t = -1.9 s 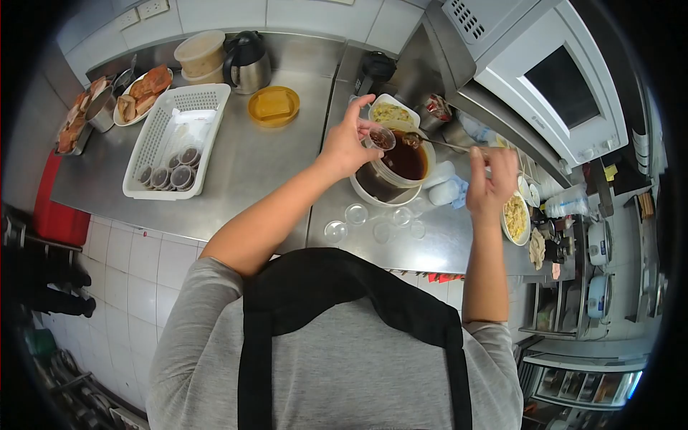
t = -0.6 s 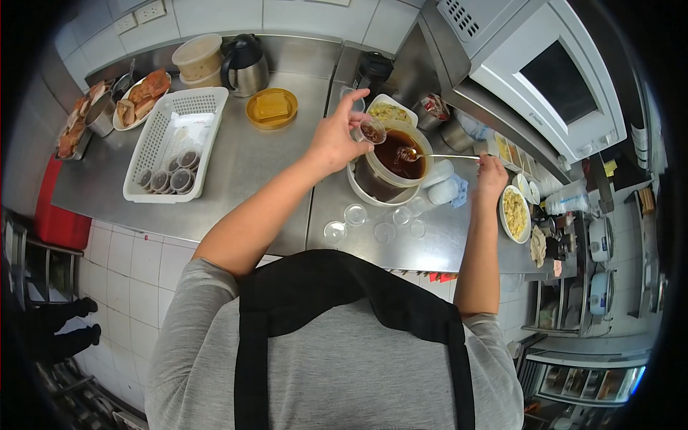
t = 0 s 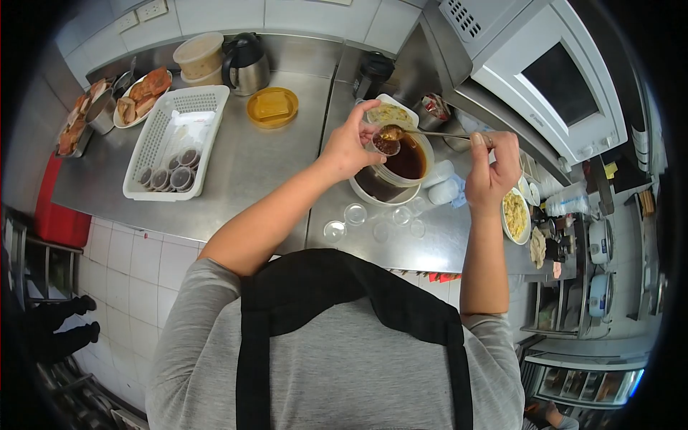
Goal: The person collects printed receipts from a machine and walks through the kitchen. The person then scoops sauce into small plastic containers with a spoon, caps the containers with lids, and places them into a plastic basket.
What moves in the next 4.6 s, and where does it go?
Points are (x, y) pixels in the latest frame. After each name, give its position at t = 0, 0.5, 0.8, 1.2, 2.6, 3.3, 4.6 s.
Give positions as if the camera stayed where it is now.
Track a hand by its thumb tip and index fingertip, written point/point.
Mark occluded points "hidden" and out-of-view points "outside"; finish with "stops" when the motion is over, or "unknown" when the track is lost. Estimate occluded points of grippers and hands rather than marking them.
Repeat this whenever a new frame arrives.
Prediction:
long metal spoon: (428, 133) (444, 128) (420, 136) (425, 155) (431, 158) (444, 141) (430, 140)
small clear lidded sauce cup: (387, 143) (328, 141) (261, 154) stops
small clear lidded sauce cup: (355, 214) (355, 214) (355, 214) (355, 214) (376, 147) (404, 156) (237, 176)
left hand: (384, 160)/(376, 106) (327, 155)/(310, 110) (268, 166)/(250, 135) (338, 217)/(351, 210) (370, 168)/(384, 119) (399, 171)/(402, 105) (242, 186)/(225, 152)
right hand: (473, 134)/(479, 143) (497, 132)/(493, 138) (447, 140)/(452, 141) (441, 155)/(446, 154) (470, 149)/(469, 159) (490, 139)/(495, 142) (454, 144)/(460, 144)

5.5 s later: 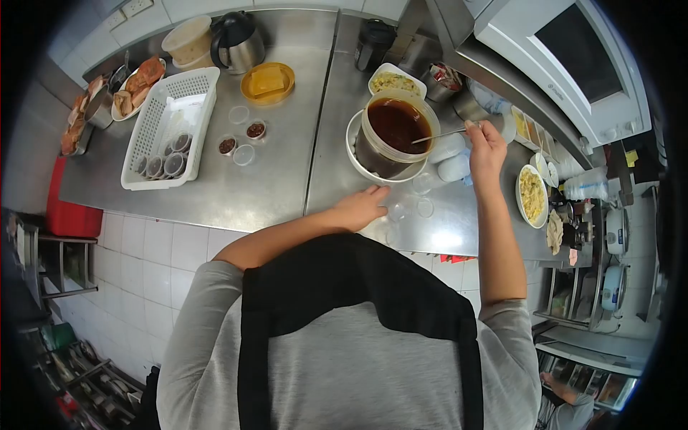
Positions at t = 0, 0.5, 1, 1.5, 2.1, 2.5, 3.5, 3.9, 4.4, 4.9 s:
small clear lidded sauce cup: (398, 211) hidden hidden hidden hidden hidden hidden (486, 312) (515, 293) (473, 291)
left hand: (377, 216)/(381, 212) (383, 231)/(395, 227) (357, 213)/(366, 194) (364, 226)/(381, 199) (452, 282)/(473, 267) (497, 263)/(519, 251) unknown
right hand: (468, 123)/(468, 132) (475, 124)/(472, 133) (444, 137)/(456, 132) (454, 319)/(466, 321) (398, 360)/(400, 362) (451, 293)/(448, 291) unknown

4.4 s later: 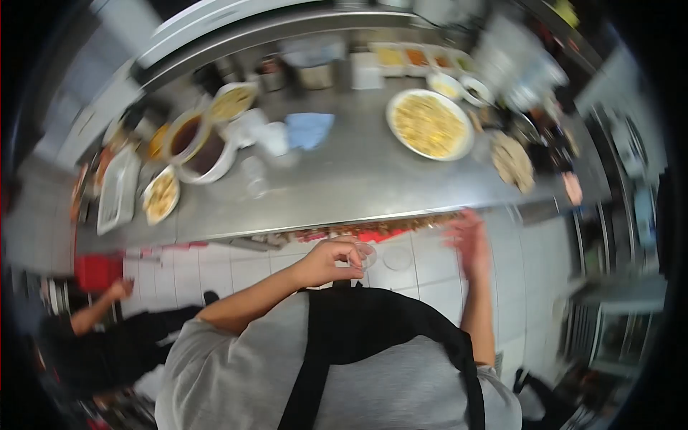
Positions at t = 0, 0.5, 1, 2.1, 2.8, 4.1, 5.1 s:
long metal spoon: hidden (198, 125) (198, 125) (198, 125) (198, 125) (209, 119) (144, 131)
small clear lidded sauce cup: (363, 256) (272, 257) (131, 239) (124, 210) (148, 214) (133, 165) (146, 145)
white dish of fried tofu pieces: (161, 196) (161, 196) (161, 196) (171, 227) (351, 142) (177, 163) (177, 163)
beige cleaning rag: (513, 161) (507, 155) (484, 154) (439, 147) stops
left hand: (361, 276)/(353, 272) (280, 265)/(273, 267) (127, 241)/(134, 239) (124, 232)/(123, 231) (152, 224)/(149, 219) (148, 168)/(127, 153) (162, 149)/(136, 129)
right hand: (486, 221)/(466, 210) (498, 156)/(504, 158) (479, 170)/(491, 162) (193, 229)/(195, 223) (373, 160)/(376, 154) (208, 99)/(216, 107) (141, 120)/(148, 118)

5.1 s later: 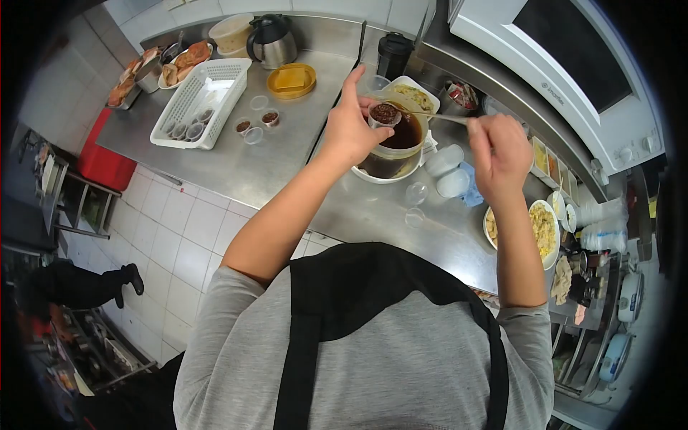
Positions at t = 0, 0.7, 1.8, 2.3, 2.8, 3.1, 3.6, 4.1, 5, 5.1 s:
long metal spoon: (428, 114) (419, 134) (414, 126) (416, 129) (428, 128) (442, 112) (425, 112) (427, 118) (403, 138) (406, 137)
small clear lidded sauce cup: (384, 115) (381, 127) (239, 156) stops
small clear lidded sauce cup: (416, 193) (416, 193) (416, 193) (373, 175) (311, 152) (349, 122) (384, 120) (384, 118) (350, 119) (349, 119)
left hand: (389, 132)/(362, 72) (382, 144)/(354, 82) (371, 215)/(392, 201) (391, 214)/(400, 208) (322, 169)/(314, 137) (354, 142)/(345, 107) (383, 138)/(377, 107) (387, 136)/(384, 107) (352, 140)/(346, 104) (349, 140)/(345, 103)
right hand: (472, 122)/(481, 132) (463, 146)/(475, 150) (435, 119)/(441, 124) (453, 118)/(450, 129) (473, 119)/(471, 130) (493, 109)/(492, 122) (465, 117)/(477, 125) (457, 136)/(472, 139) (441, 136)/(448, 143) (445, 132)/(449, 141)

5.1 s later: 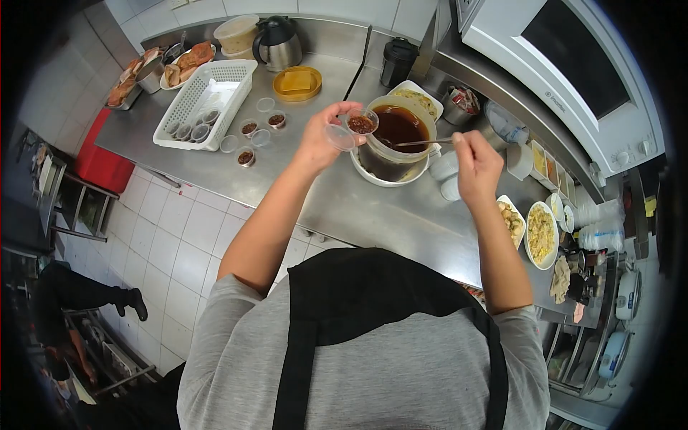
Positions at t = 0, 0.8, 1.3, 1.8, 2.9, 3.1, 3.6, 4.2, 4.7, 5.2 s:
long metal spoon: (419, 142) (427, 127) (423, 140) (428, 140) (421, 117) (431, 118) (406, 123) (421, 133) stops
small clear lidded sauce cup: (361, 123) (357, 116) (354, 116) (356, 115) (355, 127) (336, 136) (285, 183) (283, 182) (288, 178) (291, 174)
left hand: (364, 144)/(359, 108) (361, 136)/(353, 101) (359, 137)/(350, 100) (360, 136)/(353, 100) (358, 149)/(354, 115) (339, 156)/(335, 123) (293, 196)/(283, 171) (290, 191)/(281, 170) (292, 189)/(285, 170) (287, 170)/(286, 168)
right hand: (457, 138)/(460, 147) (452, 130)/(457, 138) (470, 134)/(471, 147) (481, 132)/(478, 146) (470, 133)/(475, 142) (467, 127)/(473, 135) (418, 117)/(423, 113) (289, 204)/(282, 199) (300, 174)/(304, 170) (293, 168)/(297, 165)

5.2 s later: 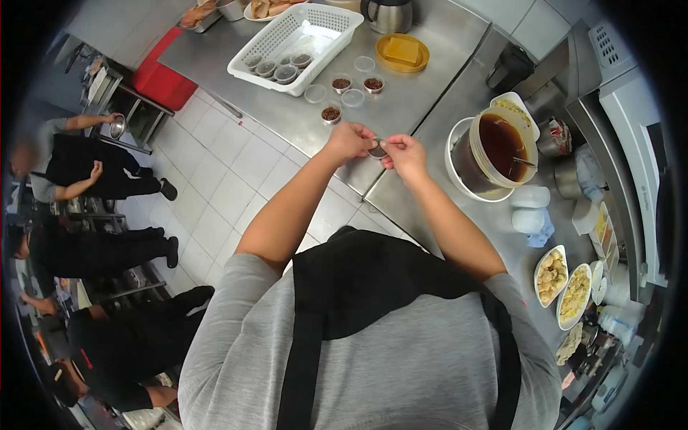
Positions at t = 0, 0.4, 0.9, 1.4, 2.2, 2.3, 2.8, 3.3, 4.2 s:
small clear lidded sauce cup: (341, 84) (341, 84) (341, 84) (341, 84) (341, 84) (341, 84) (341, 84) (341, 84) (356, 99)
small clear lidded sauce cup: (331, 114) (331, 114) (331, 114) (331, 114) (330, 113) (331, 116) (337, 127) stops
small clear lidded sauce cup: (378, 148) (378, 146) (380, 148) (276, 49) (282, 53) stops
left hand: (374, 143)/(374, 140) (375, 146)/(372, 138) (374, 144)/(375, 135) (272, 43)/(274, 41) (295, 102)/(305, 100) (302, 100)/(312, 99) (327, 122)/(328, 112) (331, 118)/(332, 99) (348, 96)/(351, 80)
right hand: (382, 143)/(386, 140) (381, 144)/(387, 140) (379, 142)/(385, 141) (350, 101)/(353, 88) (324, 123)/(335, 103) (326, 125)/(335, 106) (339, 124)/(348, 117) (338, 123)/(353, 115) (353, 103)/(352, 96)

